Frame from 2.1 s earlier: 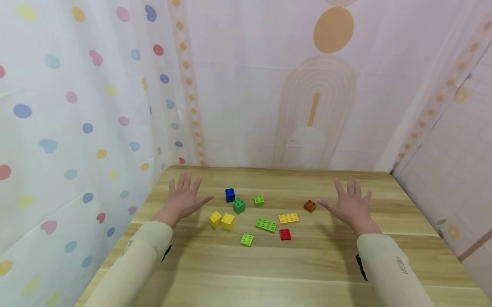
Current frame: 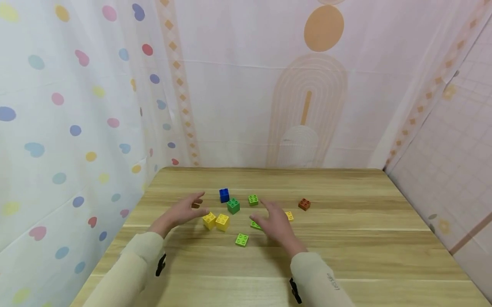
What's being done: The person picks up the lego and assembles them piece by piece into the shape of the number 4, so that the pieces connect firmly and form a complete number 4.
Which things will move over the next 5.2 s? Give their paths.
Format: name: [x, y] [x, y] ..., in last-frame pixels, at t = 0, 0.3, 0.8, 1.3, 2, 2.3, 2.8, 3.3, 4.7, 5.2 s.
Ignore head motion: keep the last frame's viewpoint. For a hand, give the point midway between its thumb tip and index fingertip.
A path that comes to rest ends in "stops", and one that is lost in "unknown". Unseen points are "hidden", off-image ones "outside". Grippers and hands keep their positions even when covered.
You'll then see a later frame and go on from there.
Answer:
yellow square lego brick: [209, 220] [209, 220] [209, 220] [210, 220] [212, 221] [213, 221] [213, 222] [215, 224] [230, 228] [230, 227]
yellow square lego brick: [222, 222] [222, 222] [222, 222] [222, 221] [222, 221] [224, 217] [218, 211] [215, 213] [229, 216] [229, 216]
left hand: [197, 200] [198, 207] [198, 213] [199, 216] [201, 220] [202, 222] [203, 223] [204, 225] [219, 226] [219, 223]
right hand: [244, 206] [235, 211] [221, 217] [213, 219] [210, 221] [213, 215] [206, 209] [204, 211] [217, 215] [216, 215]

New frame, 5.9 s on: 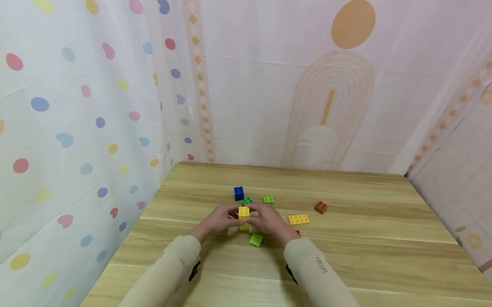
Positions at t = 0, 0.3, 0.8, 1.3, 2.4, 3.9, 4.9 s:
long orange-yellow lego plate: [298, 219] [298, 219] [298, 219] [298, 219] [298, 220] [263, 205] [248, 210]
right hand: [231, 213] [231, 213] [241, 206] [276, 199] [286, 219] [252, 206] [237, 210]

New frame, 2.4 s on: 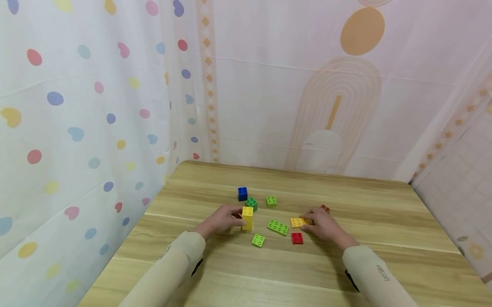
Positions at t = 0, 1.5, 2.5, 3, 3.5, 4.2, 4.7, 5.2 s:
long orange-yellow lego plate: [301, 222] [267, 206] [252, 209] stops
right hand: [288, 221] [256, 206] [241, 210] [241, 211] [240, 210] [240, 210] [258, 197] [279, 203]

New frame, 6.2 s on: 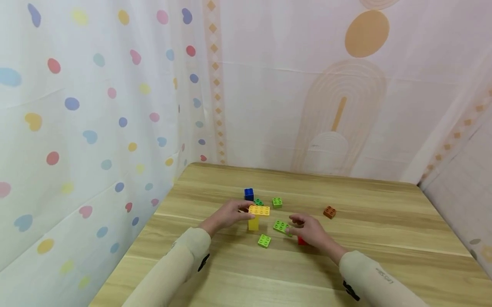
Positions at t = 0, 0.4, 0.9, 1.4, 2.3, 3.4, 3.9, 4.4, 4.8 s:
long lime green lego plate: [282, 227] [284, 227] [284, 227] [287, 214] [279, 207] [268, 208] stops
right hand: [275, 222] [273, 227] [273, 227] [275, 216] [267, 207] [258, 209] stops

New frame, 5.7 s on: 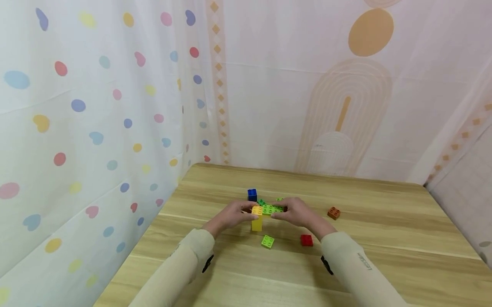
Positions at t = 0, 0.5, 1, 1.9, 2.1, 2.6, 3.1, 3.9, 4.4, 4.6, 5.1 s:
small red lego plate: [307, 240] [307, 240] [307, 240] [307, 240] [307, 240] [307, 240] [307, 240] [306, 233] [298, 221] [295, 218] [292, 216]
right hand: [259, 211] [258, 210] [259, 210] [260, 210] [265, 208] [292, 221] [294, 237] [291, 233] [284, 222] [281, 220] [279, 215]

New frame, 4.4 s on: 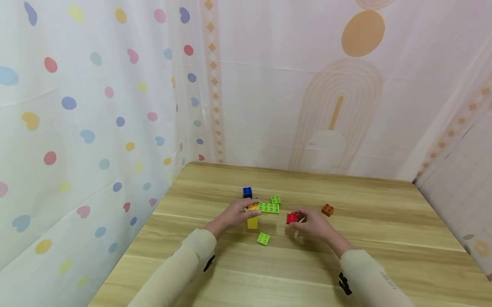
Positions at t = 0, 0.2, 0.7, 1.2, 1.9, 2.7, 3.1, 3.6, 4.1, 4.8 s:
small red lego plate: [292, 218] [289, 216] [287, 213] [279, 215] [272, 214] stops
right hand: [279, 219] [276, 217] [274, 212] [267, 212] [262, 211] [262, 207] [261, 205] stops

